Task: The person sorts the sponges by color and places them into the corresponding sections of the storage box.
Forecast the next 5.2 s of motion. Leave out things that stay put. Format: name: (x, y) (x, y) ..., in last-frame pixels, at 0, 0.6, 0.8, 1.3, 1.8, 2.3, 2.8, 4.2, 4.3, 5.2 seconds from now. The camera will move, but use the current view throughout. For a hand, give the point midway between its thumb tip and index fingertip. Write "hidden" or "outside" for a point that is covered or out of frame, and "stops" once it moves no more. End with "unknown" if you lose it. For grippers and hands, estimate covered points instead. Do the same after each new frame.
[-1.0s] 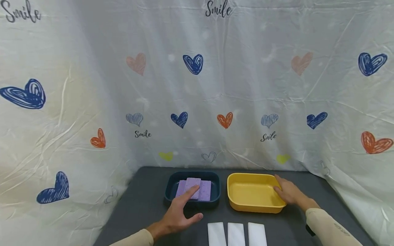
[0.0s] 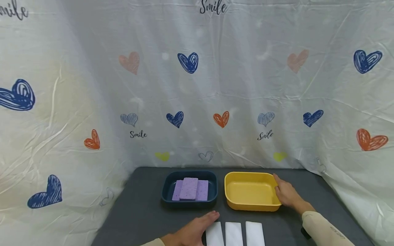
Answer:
white sponge: (215, 235) (215, 235) (215, 235) (215, 236) (214, 236) (212, 231) (218, 214) (248, 185) (250, 186) (257, 190)
left hand: (208, 226) (208, 232) (208, 233) (207, 233) (207, 233) (206, 224) (211, 208) (238, 179) (239, 180) (246, 186)

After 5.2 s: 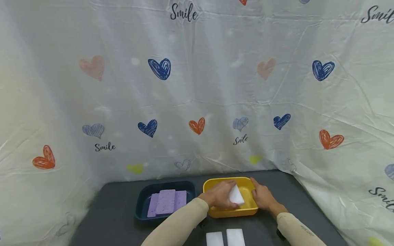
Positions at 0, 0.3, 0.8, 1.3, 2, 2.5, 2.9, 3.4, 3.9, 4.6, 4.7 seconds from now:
left hand: (226, 192) (226, 194) (227, 197) (227, 194) (220, 189) (215, 189) (211, 191) (211, 195) (212, 202) (211, 219) (211, 222)

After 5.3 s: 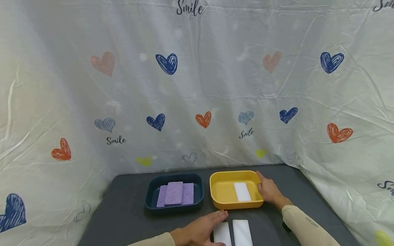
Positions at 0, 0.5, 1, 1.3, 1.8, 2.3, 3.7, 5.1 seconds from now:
white sponge: (222, 234) (222, 234) (223, 234) (224, 234) (221, 233) (221, 230) (223, 201) (228, 191)
left hand: (215, 224) (216, 231) (215, 232) (215, 232) (212, 230) (213, 226) (214, 196) (218, 186)

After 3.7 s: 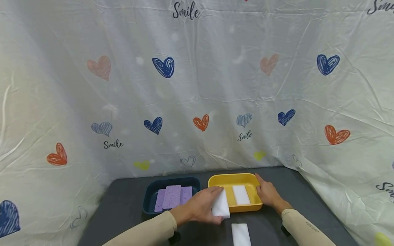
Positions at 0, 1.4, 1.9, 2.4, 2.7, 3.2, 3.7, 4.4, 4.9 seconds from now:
white sponge: (221, 204) (226, 194) (228, 192) (227, 192) stops
left hand: (212, 200) (217, 189) (218, 188) (218, 189) (216, 191) (216, 195) (218, 191) (217, 188) (222, 194)

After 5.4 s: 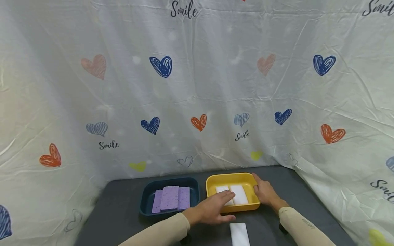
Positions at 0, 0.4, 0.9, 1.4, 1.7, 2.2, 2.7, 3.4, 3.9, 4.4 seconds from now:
white sponge: (239, 235) (239, 235) (239, 235) (239, 235) (241, 237) (241, 237) (241, 237) (241, 238) (241, 235) (241, 227)
left hand: (223, 202) (226, 213) (230, 225) (230, 231) (230, 232) (229, 234) (229, 235) (231, 235) (230, 232) (231, 221)

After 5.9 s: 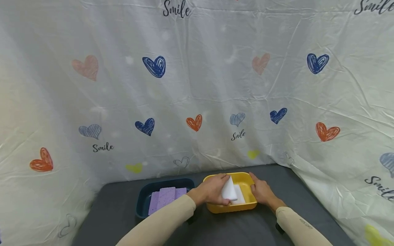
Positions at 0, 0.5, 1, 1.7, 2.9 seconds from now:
left hand: (218, 186) (218, 185) (218, 189) (218, 189) (196, 180)

